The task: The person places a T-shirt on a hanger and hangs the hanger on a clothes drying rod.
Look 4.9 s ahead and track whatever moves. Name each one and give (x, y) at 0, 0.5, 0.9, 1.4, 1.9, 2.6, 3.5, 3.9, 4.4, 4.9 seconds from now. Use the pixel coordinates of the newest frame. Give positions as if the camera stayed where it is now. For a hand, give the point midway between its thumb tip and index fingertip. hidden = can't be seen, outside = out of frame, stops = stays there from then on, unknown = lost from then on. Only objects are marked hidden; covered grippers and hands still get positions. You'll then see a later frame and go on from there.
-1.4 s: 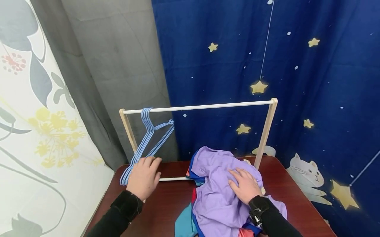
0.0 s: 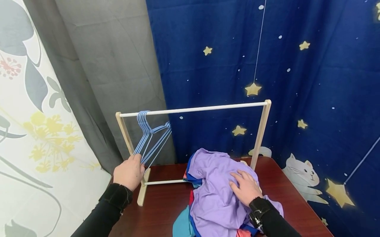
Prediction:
light blue hanger: (152, 141) (154, 141) (155, 140) (154, 139) (151, 139) (155, 155) (175, 173) (176, 172) (185, 163) (184, 160)
purple T-shirt: (221, 194) (221, 194) (221, 194) (221, 194) (221, 194) (221, 194) (221, 194) (221, 194) (225, 182) (226, 176)
left hand: (143, 165) (151, 168) (153, 165) (153, 161) (151, 164) (151, 189) (167, 201) (168, 199) (174, 188) (175, 184)
right hand: (234, 178) (235, 179) (235, 179) (235, 180) (236, 181) (236, 184) (208, 175) (199, 180) (198, 182) (202, 168)

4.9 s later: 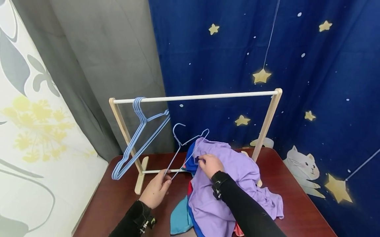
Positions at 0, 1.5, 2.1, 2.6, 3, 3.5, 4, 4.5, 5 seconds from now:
light blue hanger: (184, 153) (190, 165) (194, 168) (197, 167) (200, 164) (201, 164) (202, 163) (203, 158) (204, 155)
purple T-shirt: (233, 176) (220, 192) (221, 194) (220, 197) (219, 198) (218, 199) (220, 200) (219, 201) (217, 201)
left hand: (174, 177) (171, 188) (174, 190) (178, 191) (180, 189) (182, 189) (183, 189) (187, 185) (191, 181)
right hand: (202, 160) (226, 148) (229, 144) (224, 144) (222, 146) (221, 147) (219, 149) (213, 148) (211, 149)

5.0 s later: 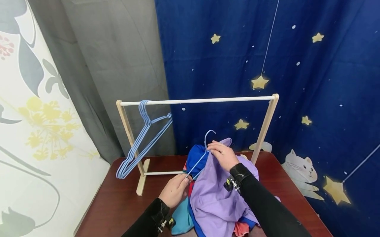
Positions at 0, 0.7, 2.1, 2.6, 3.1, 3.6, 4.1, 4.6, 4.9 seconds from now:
light blue hanger: (205, 156) (207, 157) (215, 153) (217, 151) (218, 151) (218, 153) (215, 158) (212, 161) (212, 161)
left hand: (193, 181) (198, 180) (197, 187) (191, 187) (190, 187) (187, 190) (193, 178) (204, 174) (206, 173)
right hand: (212, 150) (209, 152) (219, 145) (221, 143) (223, 143) (223, 146) (218, 151) (214, 154) (214, 154)

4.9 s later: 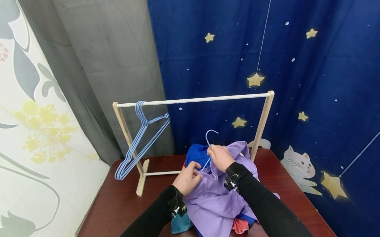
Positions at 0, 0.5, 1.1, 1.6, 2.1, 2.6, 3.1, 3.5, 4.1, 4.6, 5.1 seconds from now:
light blue hanger: (210, 159) (212, 159) (211, 154) (209, 154) (207, 154) (208, 154) (221, 152) (234, 143) (253, 125) (260, 125) (263, 130)
purple T-shirt: (217, 192) (220, 193) (222, 190) (221, 186) (220, 186) (222, 187) (228, 190) (235, 188) (251, 178) (258, 185) (263, 184)
left hand: (204, 172) (201, 181) (197, 181) (191, 182) (189, 182) (191, 182) (204, 182) (217, 190) (245, 173) (263, 162) (268, 165)
right hand: (212, 153) (214, 151) (227, 144) (234, 140) (241, 139) (244, 136) (231, 144) (239, 132) (252, 110) (258, 113) (261, 122)

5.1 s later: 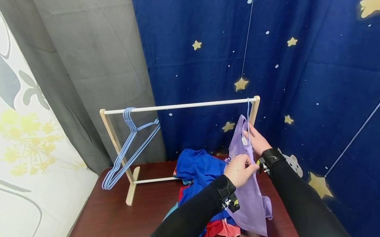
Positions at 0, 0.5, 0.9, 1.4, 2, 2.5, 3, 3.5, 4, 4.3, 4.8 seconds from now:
purple T-shirt: (248, 186) (245, 185) (242, 172) stops
left hand: (256, 167) (251, 168) (230, 174) (195, 175) (163, 175) (146, 169) (127, 158) (126, 160) (134, 161) (139, 162) (137, 158)
right hand: (249, 126) (253, 126) (262, 124) (235, 134) (213, 158) (213, 169) (214, 171) (216, 172) (215, 174) stops

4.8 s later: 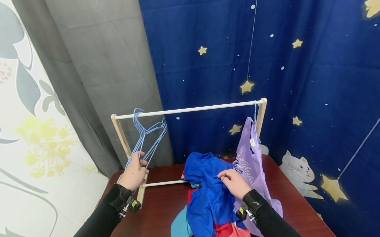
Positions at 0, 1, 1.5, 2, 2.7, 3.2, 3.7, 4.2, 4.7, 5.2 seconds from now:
light blue hanger: (149, 140) (151, 150) (167, 157) (176, 163) (179, 166) (178, 165) (184, 167) (187, 171) (190, 172) (192, 171)
royal blue T-shirt: (210, 190) (210, 190) (210, 190) (210, 190) (189, 187) (185, 181) (192, 184) (197, 189) (197, 191) (194, 191)
left hand: (146, 160) (150, 178) (162, 183) (168, 186) (170, 188) (170, 188) (172, 190) (174, 195) (177, 197) (180, 195)
right hand: (223, 177) (220, 182) (206, 177) (196, 177) (194, 181) (202, 159) (217, 150) (220, 148) (221, 148) (212, 155)

